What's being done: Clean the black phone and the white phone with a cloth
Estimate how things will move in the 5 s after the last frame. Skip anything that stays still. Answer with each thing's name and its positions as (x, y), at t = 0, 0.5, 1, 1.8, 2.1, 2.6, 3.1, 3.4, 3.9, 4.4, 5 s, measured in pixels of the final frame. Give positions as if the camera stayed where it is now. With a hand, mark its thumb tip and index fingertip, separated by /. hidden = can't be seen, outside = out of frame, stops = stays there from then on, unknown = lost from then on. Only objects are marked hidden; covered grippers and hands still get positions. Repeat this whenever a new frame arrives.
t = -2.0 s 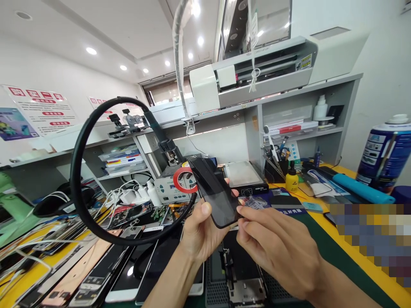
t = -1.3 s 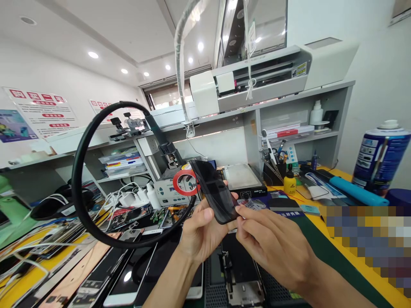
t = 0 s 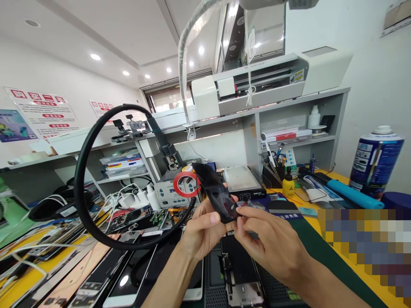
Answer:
clear glass screen cover: (216, 192) (215, 193) (216, 193) (216, 193) (216, 194) (216, 193) (215, 193) (215, 193) (218, 193) (224, 196) (225, 196)
left hand: (220, 216)/(227, 189) (219, 216)/(226, 188) (219, 217)/(226, 189) (218, 218)/(227, 188) (217, 219)/(227, 190) (217, 219)/(226, 189) (217, 218)/(227, 188) (219, 218)/(226, 188) (231, 226)/(231, 192) (241, 235)/(237, 194) (240, 237)/(238, 198)
right hand: (242, 223)/(242, 229) (242, 222)/(243, 230) (242, 221)/(243, 231) (242, 220)/(246, 232) (243, 220)/(247, 234) (242, 220)/(247, 234) (241, 222)/(245, 236) (242, 223)/(247, 236) (230, 237)/(232, 201) (236, 226)/(233, 202) (238, 227)/(235, 204)

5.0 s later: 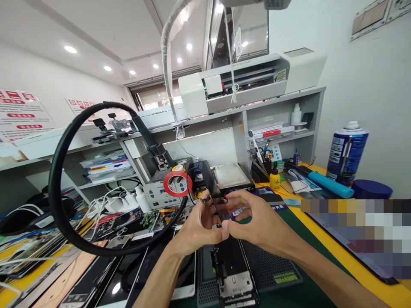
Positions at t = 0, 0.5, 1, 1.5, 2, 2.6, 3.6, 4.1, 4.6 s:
left hand: (229, 231)/(226, 194) (229, 233)/(227, 201) (227, 236)/(225, 200) (228, 237)/(228, 201) (228, 237)/(229, 202) (226, 239)/(227, 194) (227, 243)/(225, 195) (228, 239)/(226, 192) (226, 241)/(228, 200)
right hand: (227, 222)/(224, 200) (226, 224)/(226, 203) (224, 224)/(227, 204) (224, 224)/(228, 206) (224, 224)/(228, 207) (219, 224)/(223, 197) (226, 234)/(222, 204) stops

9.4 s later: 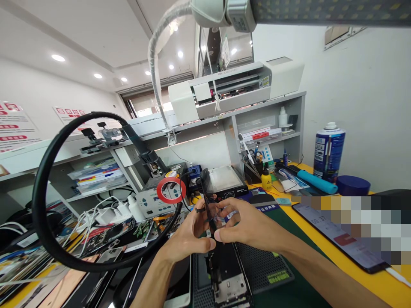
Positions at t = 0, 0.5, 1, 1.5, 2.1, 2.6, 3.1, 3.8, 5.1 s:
black phone display panel: (207, 204) (207, 204) (206, 204) (206, 203) (206, 203) (206, 203) (201, 202) (170, 208) (174, 206)
clear glass screen cover: (211, 204) (212, 204) (212, 204) (212, 203) (212, 203) (212, 203) (216, 203) (228, 201) (231, 199)
left hand: (215, 246)/(219, 201) (214, 246)/(218, 200) (215, 246)/(218, 200) (215, 246)/(218, 201) (215, 245)/(219, 201) (215, 245)/(220, 201) (204, 240)/(214, 199) (135, 244)/(192, 211) (146, 251)/(197, 213)
right hand: (217, 236)/(217, 210) (217, 237)/(217, 210) (216, 236)/(217, 210) (217, 236)/(217, 209) (217, 236)/(217, 208) (216, 237)/(216, 209) (217, 230)/(216, 206) (248, 229)/(210, 210) (265, 228)/(210, 218)

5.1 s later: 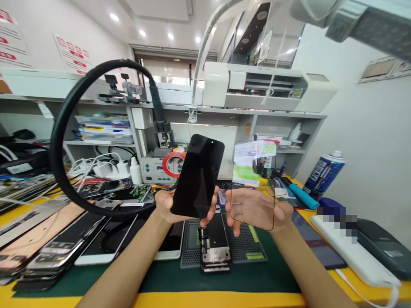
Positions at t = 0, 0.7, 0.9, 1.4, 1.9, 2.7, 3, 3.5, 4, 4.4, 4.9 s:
black phone display panel: (198, 176) (205, 176) (202, 172) (200, 170) (212, 172) (220, 176) (221, 176) (225, 180) (211, 168) (204, 163) (204, 164)
clear glass screen cover: (253, 185) (257, 181) (251, 176) (239, 171) (241, 173) (237, 173) (238, 172) (244, 172) (252, 167) (263, 166) (259, 165)
left hand: (169, 205)/(215, 189) (183, 204)/(218, 184) (185, 198)/(214, 180) (186, 194)/(211, 177) (206, 197)/(221, 183) (217, 203)/(229, 188) (218, 203)/(232, 189) (221, 207)/(233, 192) (209, 191)/(219, 180) (204, 185)/(213, 174) (203, 184)/(213, 173)
right hand: (281, 212)/(227, 195) (287, 201)/(237, 192) (271, 186)/(241, 179) (240, 181)/(242, 178) (241, 181)/(248, 182) (238, 182)/(240, 182) (235, 187)/(242, 183) (234, 186)/(245, 183) (245, 182)/(253, 175) (258, 175)/(261, 169) (256, 183)/(259, 171)

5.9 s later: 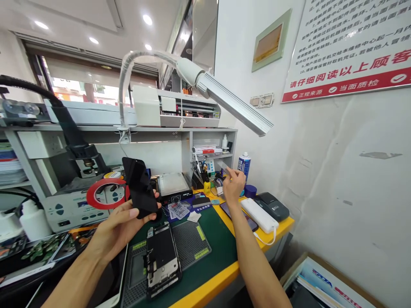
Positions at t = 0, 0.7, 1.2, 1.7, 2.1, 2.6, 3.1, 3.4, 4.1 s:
black phone display panel: (140, 187) (150, 193) (152, 194) (151, 195) (162, 207) (180, 212) (170, 222) (169, 218) (143, 212)
clear glass screen cover: (224, 169) (220, 183) (221, 184) (218, 188) hidden hidden hidden hidden hidden
left hand: (140, 207)/(153, 193) (139, 215)/(160, 199) (140, 217)/(162, 200) (138, 219)/(164, 200) (141, 236)/(176, 215) (162, 206)/(164, 214) (163, 210)/(158, 219) (164, 212)/(164, 206) (147, 203)/(162, 207)
right hand: (229, 176)/(225, 168) (226, 185)/(226, 180) (224, 185)/(225, 185) (239, 172)/(232, 176) (173, 199)/(176, 206) (178, 195)/(183, 205) (176, 208)/(180, 216) (178, 206)/(181, 214) (195, 199)/(200, 203)

